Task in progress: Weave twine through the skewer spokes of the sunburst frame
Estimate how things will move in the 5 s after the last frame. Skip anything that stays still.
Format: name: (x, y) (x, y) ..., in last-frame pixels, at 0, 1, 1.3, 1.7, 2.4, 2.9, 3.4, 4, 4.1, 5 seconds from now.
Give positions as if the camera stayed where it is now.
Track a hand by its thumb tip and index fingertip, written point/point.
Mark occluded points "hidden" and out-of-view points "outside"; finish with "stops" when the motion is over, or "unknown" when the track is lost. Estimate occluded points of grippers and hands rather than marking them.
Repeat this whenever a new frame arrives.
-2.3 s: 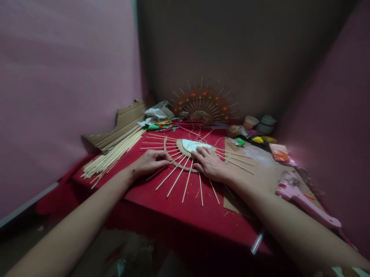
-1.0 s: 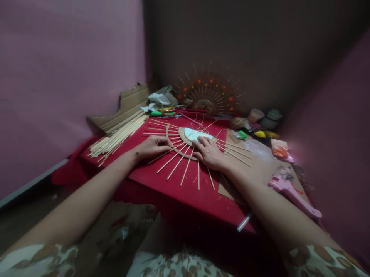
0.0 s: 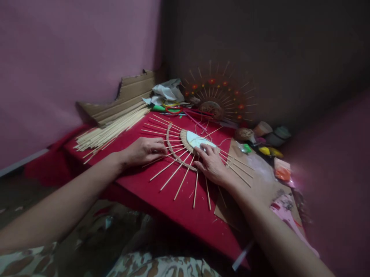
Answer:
jute twine strand: (168, 155) (154, 129) (155, 129) (149, 129) (150, 138) (143, 143) (135, 145) (166, 141) (167, 141) (157, 145)
left hand: (166, 155)/(165, 158) (141, 121)/(147, 127) (150, 121)/(152, 123) (146, 115)/(150, 109) (164, 158)/(164, 161) (154, 171)/(149, 175) (144, 175)/(140, 179) (163, 139)/(159, 142) (163, 138)/(158, 142) (153, 140)/(151, 143)
right hand: (195, 161)/(194, 148) (176, 158)/(171, 158) (175, 159)/(171, 159) (176, 159)/(171, 159) (175, 159)/(170, 159) (173, 160)/(173, 161) (175, 158)/(174, 161) (180, 155)/(173, 151) (180, 155)/(172, 152) (180, 159)/(174, 156)

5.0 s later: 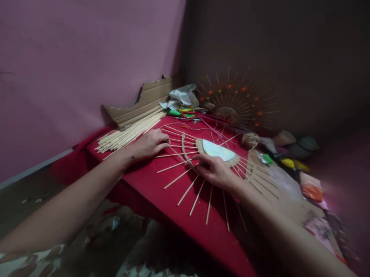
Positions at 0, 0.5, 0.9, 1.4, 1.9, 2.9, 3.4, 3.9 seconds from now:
jute twine strand: (173, 149) (173, 151) (171, 150) (162, 163) (159, 164) (177, 142) (176, 140) (164, 143)
left hand: (171, 144)/(168, 147) (170, 147)/(167, 150) (166, 147)/(164, 150) (156, 161)/(156, 164) (156, 163)/(153, 166) (173, 137)/(171, 137) (173, 137)/(170, 138) (160, 138)/(158, 141)
right hand: (197, 166)/(192, 162) (193, 160)/(189, 159) (189, 162)/(186, 161) (186, 162)/(188, 163) (187, 162)/(187, 163) (190, 151)/(185, 151) (181, 155)/(178, 154) (183, 153)/(181, 155)

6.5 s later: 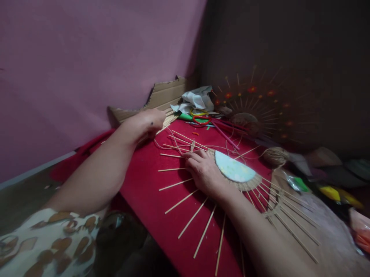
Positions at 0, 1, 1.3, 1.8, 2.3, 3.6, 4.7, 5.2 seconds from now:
jute twine strand: (162, 145) (161, 143) (164, 137) (176, 124) (174, 128) (204, 126) (195, 144) (194, 135)
left hand: (163, 130)/(165, 128) (165, 132)/(164, 135) (168, 125)/(169, 129) (172, 108)/(171, 112) (166, 116)/(164, 119) (197, 117)/(208, 118) (196, 139)/(197, 140) (192, 134)/(193, 135)
right hand: (189, 166)/(185, 170) (190, 165)/(186, 167) (190, 165)/(185, 167) (190, 165)/(185, 167) (189, 165)/(186, 167) (189, 166)/(187, 169) (199, 157)/(195, 156) (199, 157)/(192, 153)

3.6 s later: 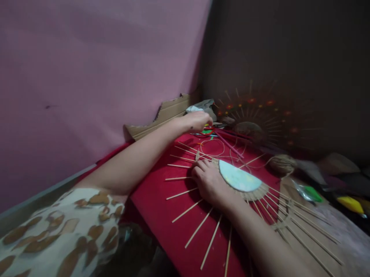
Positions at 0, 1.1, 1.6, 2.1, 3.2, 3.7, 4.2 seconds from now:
jute twine strand: (208, 137) (200, 154) (199, 145) (200, 142) (176, 149) (184, 140) (198, 145)
left hand: (201, 129)/(211, 129) (201, 149)/(202, 150) (198, 144)/(198, 146) (197, 145)/(198, 146) (171, 145)/(171, 146) (182, 140)/(182, 142) (199, 139)/(199, 139)
right hand: (195, 175)/(194, 178) (205, 166)/(201, 166) (204, 166)/(197, 163) (201, 155)/(196, 156) (198, 153)/(198, 155) (197, 154)/(197, 156) (201, 153)/(195, 149)

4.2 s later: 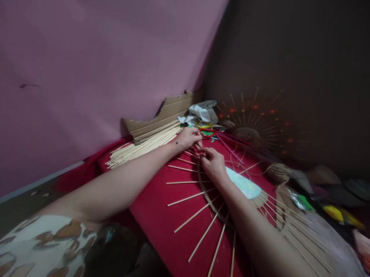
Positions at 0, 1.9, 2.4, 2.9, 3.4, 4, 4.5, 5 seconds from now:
skewer sunburst frame with white half-disc: (234, 190) (244, 186) (249, 190) (257, 191) (247, 188) (237, 188) (238, 190) (241, 191)
jute twine strand: (200, 147) (194, 135) (193, 125) (191, 127) (190, 111) (211, 101) (210, 157) (214, 165)
left hand: (201, 140)/(202, 141) (191, 127)/(192, 131) (185, 122)/(189, 121) (178, 114)/(181, 118) (176, 104)/(179, 97) (193, 106)/(202, 89) (194, 146)/(196, 142) (196, 156)/(199, 154)
right hand: (203, 155)/(196, 151) (207, 141)/(205, 144) (207, 140)/(209, 144) (211, 139)/(213, 142) (211, 145)/(209, 147) (199, 149)/(199, 148) (205, 148)/(204, 153) (211, 155)/(208, 160)

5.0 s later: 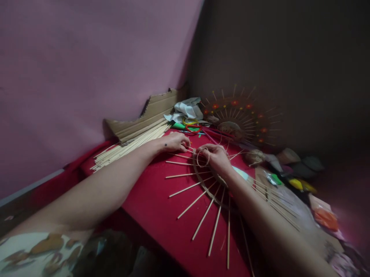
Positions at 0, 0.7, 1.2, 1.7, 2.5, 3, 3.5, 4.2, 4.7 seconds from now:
jute twine strand: (202, 158) (208, 164) (216, 165) (206, 162) (196, 159) (196, 156) (186, 153) (180, 158) (177, 156)
left hand: (185, 152)/(187, 150) (189, 153)/(196, 149) (191, 162)/(193, 164) (193, 160)/(192, 161) (185, 153)/(186, 151) (181, 153)/(182, 150) (182, 156)/(180, 158) (173, 163)/(172, 163) (169, 162)/(170, 164)
right hand: (199, 149)/(197, 154) (206, 165)/(202, 170) (227, 158)/(219, 165) unknown

